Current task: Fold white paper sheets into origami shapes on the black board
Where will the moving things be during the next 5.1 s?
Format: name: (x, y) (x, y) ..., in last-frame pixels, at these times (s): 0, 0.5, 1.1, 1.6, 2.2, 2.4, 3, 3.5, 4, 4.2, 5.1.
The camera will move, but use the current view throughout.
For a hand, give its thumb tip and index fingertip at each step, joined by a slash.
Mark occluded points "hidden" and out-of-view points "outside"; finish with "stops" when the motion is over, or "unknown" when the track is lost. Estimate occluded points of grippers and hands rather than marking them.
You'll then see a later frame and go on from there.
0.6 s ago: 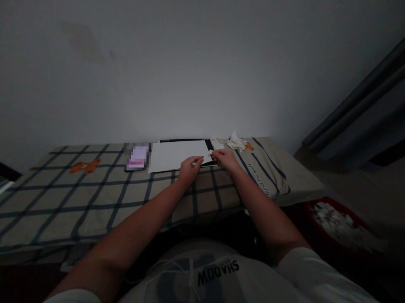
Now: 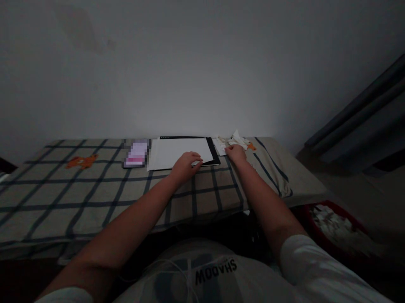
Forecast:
white paper sheet: (180, 151) (180, 151) (185, 151) (187, 153) (191, 151) (191, 151) (190, 151) (184, 155) (178, 152) (181, 147) (193, 157)
left hand: (201, 162)/(202, 161) (193, 166)/(193, 164) (188, 161)/(186, 162) (173, 158)/(172, 160) (167, 160)/(163, 160) (160, 159)/(157, 160) (156, 157)/(158, 156) (167, 150)/(165, 148) (166, 150)/(169, 142) (170, 141)/(174, 141) (184, 141)/(184, 142)
right hand: (226, 149)/(226, 151) (209, 163)/(206, 163) (212, 158)/(210, 159) (216, 159)/(213, 160) (217, 159)/(217, 160) (217, 159)/(217, 160) (218, 158)/(217, 158) (206, 171)/(202, 172) (192, 166)/(190, 167) (189, 142)/(186, 143) (201, 133)/(201, 131)

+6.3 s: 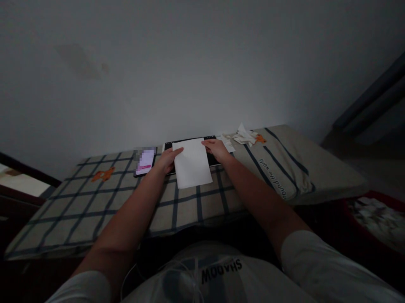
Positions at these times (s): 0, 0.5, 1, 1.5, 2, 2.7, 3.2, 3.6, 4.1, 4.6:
left hand: (185, 149)/(185, 149) (179, 147)/(181, 149) (181, 150)/(179, 152) (178, 148)/(179, 150) (175, 148)/(176, 147) (178, 148)/(179, 150) (181, 150)/(180, 152) (183, 152)/(180, 154) (177, 149)/(176, 151) (178, 151)/(177, 153)

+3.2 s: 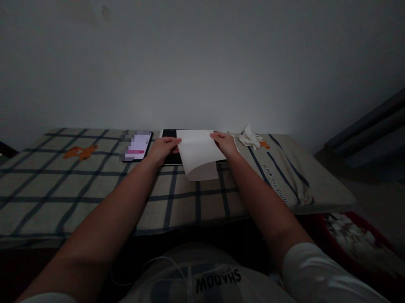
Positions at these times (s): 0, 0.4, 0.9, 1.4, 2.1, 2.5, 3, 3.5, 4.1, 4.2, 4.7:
white paper sheet: (199, 152) (198, 152) (192, 147) (194, 147) (194, 147) (194, 149) (195, 150) (196, 146) (196, 143) (198, 142) (192, 140)
left hand: (182, 139)/(181, 142) (184, 142)/(180, 144) (177, 138)/(175, 140) (178, 140)/(177, 142) (179, 140)/(177, 142) (176, 137)/(176, 138) (173, 135)/(172, 136) (181, 139)/(181, 141) (183, 140)/(181, 143) (183, 141)/(181, 144) (181, 142)/(177, 144)

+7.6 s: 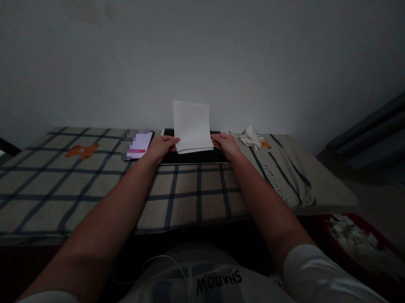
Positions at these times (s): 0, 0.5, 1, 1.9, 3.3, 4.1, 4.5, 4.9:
white paper sheet: (192, 127) (193, 128) (195, 124) (197, 124) (195, 140) (194, 144) (196, 148) (195, 149)
left hand: (180, 140)/(178, 141) (182, 138)/(179, 142) (182, 141)/(180, 143) (185, 147)/(184, 147) (181, 141)/(181, 142) stops

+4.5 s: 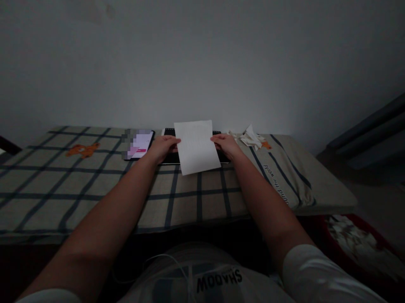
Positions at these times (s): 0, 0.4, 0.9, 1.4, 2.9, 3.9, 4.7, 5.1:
white paper sheet: (196, 147) (196, 149) (194, 149) (193, 153) (198, 141) (195, 136) (198, 144) (192, 143)
left hand: (181, 140)/(179, 142) (182, 138)/(178, 141) (176, 136)/(176, 139) (173, 133)/(174, 136) (185, 142)/(183, 143) (182, 142)/(182, 143) (189, 155)/(192, 149) (190, 154)/(191, 149)
right hand: (210, 139)/(211, 138) (210, 140)/(211, 140) (208, 142)/(210, 142) (207, 144)/(209, 143) (212, 138)/(212, 138) (211, 140)/(211, 140) (212, 143)/(211, 144) (202, 151)/(200, 152)

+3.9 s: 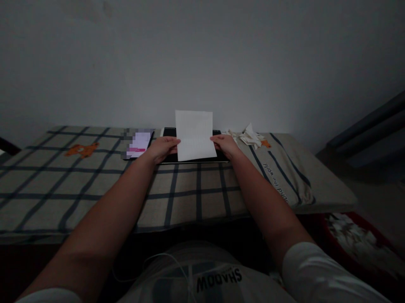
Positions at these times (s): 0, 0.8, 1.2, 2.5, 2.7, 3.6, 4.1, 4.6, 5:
white paper sheet: (194, 136) (198, 143) (191, 142) (189, 142) (186, 142) stops
left hand: (181, 141)/(181, 142) (188, 154)/(192, 149) (190, 153)/(190, 148) (190, 158)/(190, 151) (191, 159)/(191, 153) (194, 169)/(197, 156) stops
right hand: (210, 139)/(210, 139) (211, 142)/(210, 143) (201, 151)/(200, 151) (194, 165)/(196, 163) (199, 161)/(198, 160) (206, 158)/(199, 157) (210, 157)/(208, 159) (209, 156)/(205, 156) (205, 159)/(200, 158)

